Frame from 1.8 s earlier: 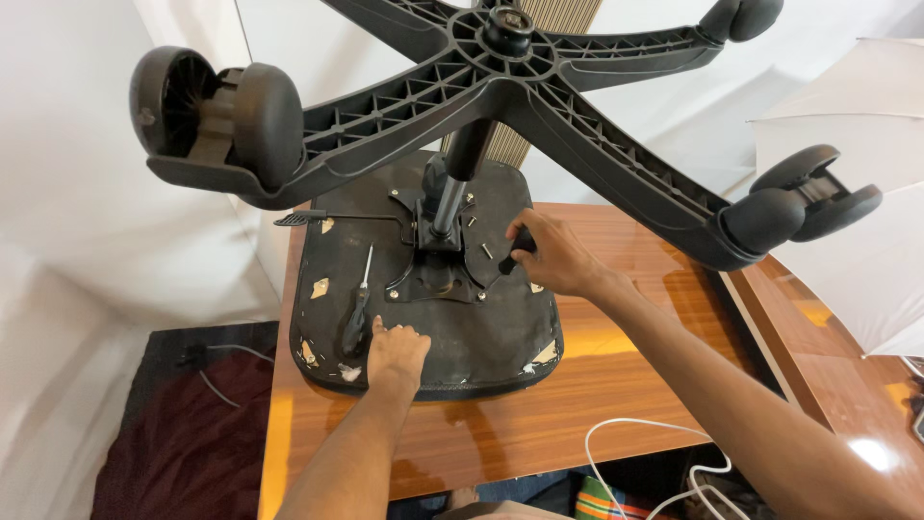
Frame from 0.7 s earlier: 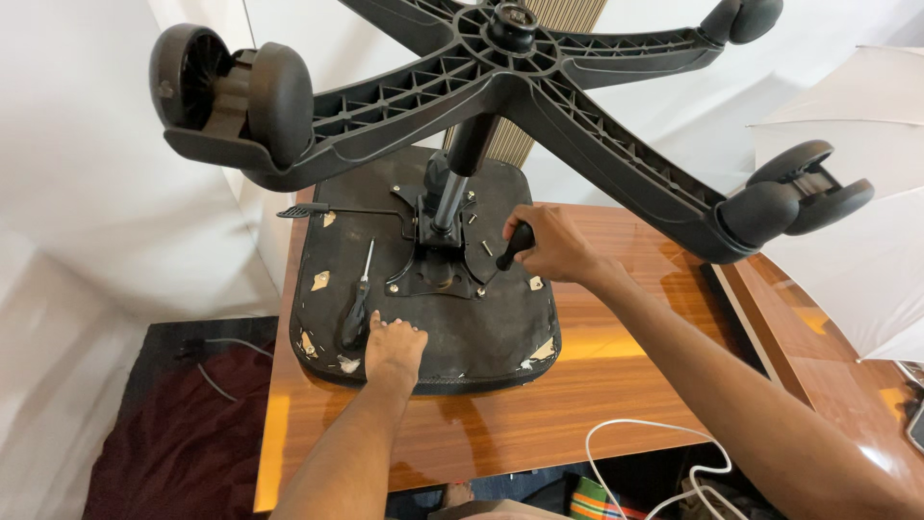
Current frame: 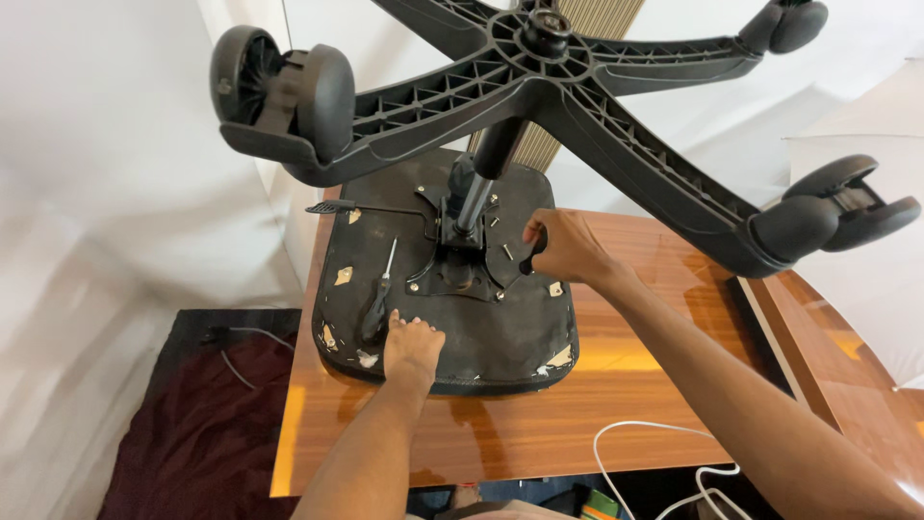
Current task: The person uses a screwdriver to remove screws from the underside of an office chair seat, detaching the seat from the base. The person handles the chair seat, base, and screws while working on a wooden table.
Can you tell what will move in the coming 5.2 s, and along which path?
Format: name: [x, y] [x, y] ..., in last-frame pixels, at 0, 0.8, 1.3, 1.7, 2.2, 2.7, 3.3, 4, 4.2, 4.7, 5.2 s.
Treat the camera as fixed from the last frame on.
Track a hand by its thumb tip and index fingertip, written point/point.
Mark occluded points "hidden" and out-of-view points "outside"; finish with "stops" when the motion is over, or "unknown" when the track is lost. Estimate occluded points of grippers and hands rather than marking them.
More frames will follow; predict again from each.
left hand: [422, 352]/[428, 345] [418, 363]/[427, 349] [419, 364]/[429, 350] [421, 355]/[427, 348] [418, 363]/[427, 358] [445, 293]/[441, 271] [335, 151]/[330, 157] [405, 320]/[410, 292] [403, 332]/[408, 293] [401, 314]/[411, 292] [404, 313]/[403, 308]
right hand: [533, 258]/[532, 240] [527, 237]/[546, 241] [536, 265]/[546, 245] [545, 263]/[542, 239] [542, 254]/[549, 236] [551, 228]/[552, 224] [545, 232]/[559, 224] [541, 226]/[541, 208] [548, 223]/[542, 205] [552, 226]/[544, 208] [548, 219]/[537, 201]

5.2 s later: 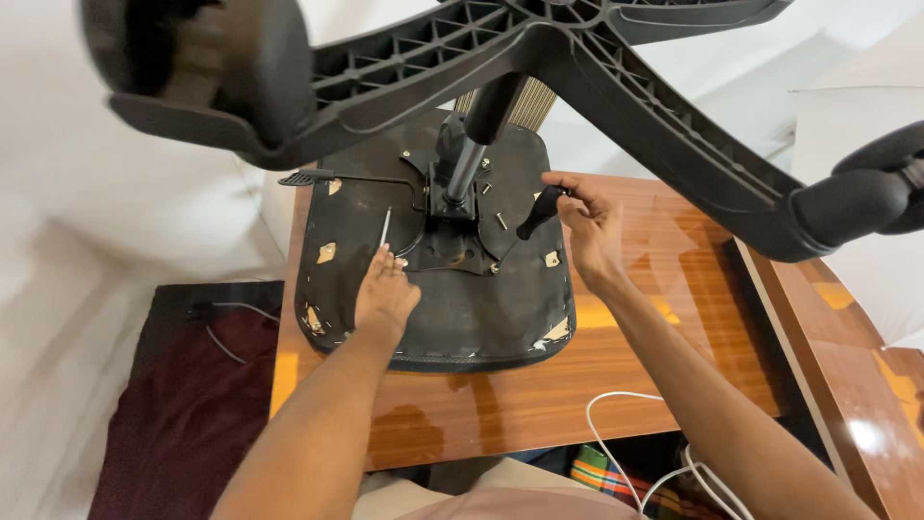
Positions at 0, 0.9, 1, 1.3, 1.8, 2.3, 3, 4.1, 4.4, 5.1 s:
right hand: [556, 197]/[543, 177] [561, 189]/[552, 168] [559, 186]/[549, 168] [550, 186]/[549, 168] [537, 188]/[540, 174] [539, 196]/[543, 184] [546, 193]/[547, 173] [560, 194]/[538, 175] [533, 199]/[542, 172] [516, 221]/[537, 177]

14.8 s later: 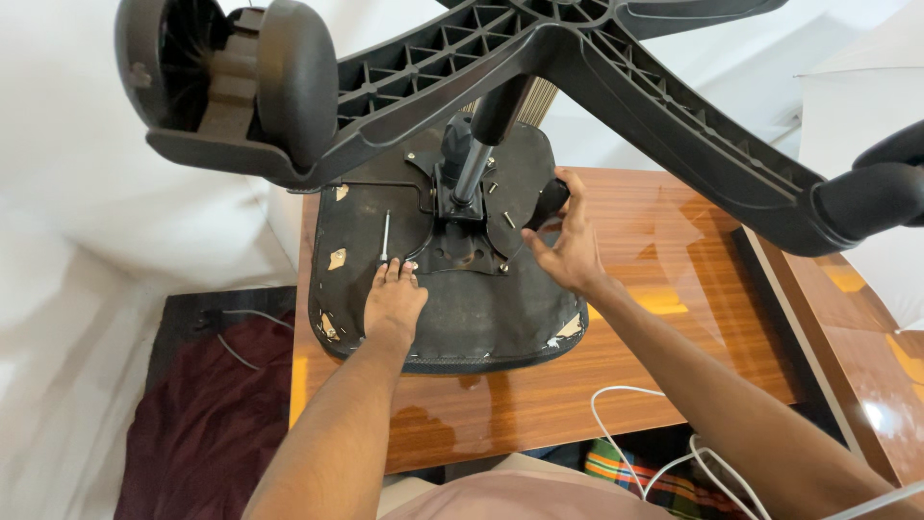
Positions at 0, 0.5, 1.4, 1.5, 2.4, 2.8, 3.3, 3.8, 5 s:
right hand: [524, 233]/[562, 169] [525, 231]/[554, 164] [523, 222]/[563, 163] [527, 227]/[563, 165] [520, 224]/[550, 165] [516, 224]/[546, 160] [521, 216]/[549, 163] [517, 220]/[548, 166] [525, 217]/[543, 155]

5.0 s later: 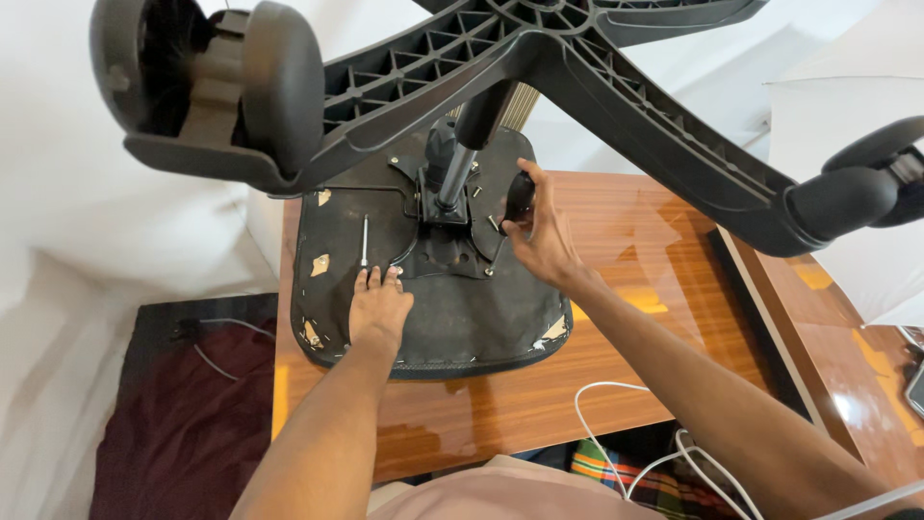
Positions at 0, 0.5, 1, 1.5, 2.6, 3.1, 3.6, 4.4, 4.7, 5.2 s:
black-handled screwdriver: [511, 215] [513, 218] [515, 221] [520, 219] [524, 225] [542, 205] [544, 233] stops
black office chair: [448, 196] [448, 196] [448, 196] [448, 196] [451, 199] [435, 211] stops
left hand: [388, 313]/[395, 284] [383, 318]/[398, 284] [384, 316]/[400, 285] [386, 319]/[402, 294] [388, 328]/[276, 303] [407, 377]/[320, 371] [376, 361]/[366, 332] [401, 308]/[386, 289] [432, 356]/[426, 335] [431, 360]/[427, 336]
right hand: [509, 221]/[525, 160] [506, 232]/[520, 167] [509, 239]/[524, 172] [516, 236]/[541, 170] [521, 247]/[545, 178] [527, 265]/[553, 200] [537, 303]/[561, 236] [514, 273]/[551, 209] [518, 250]/[565, 193] [518, 252]/[559, 194]

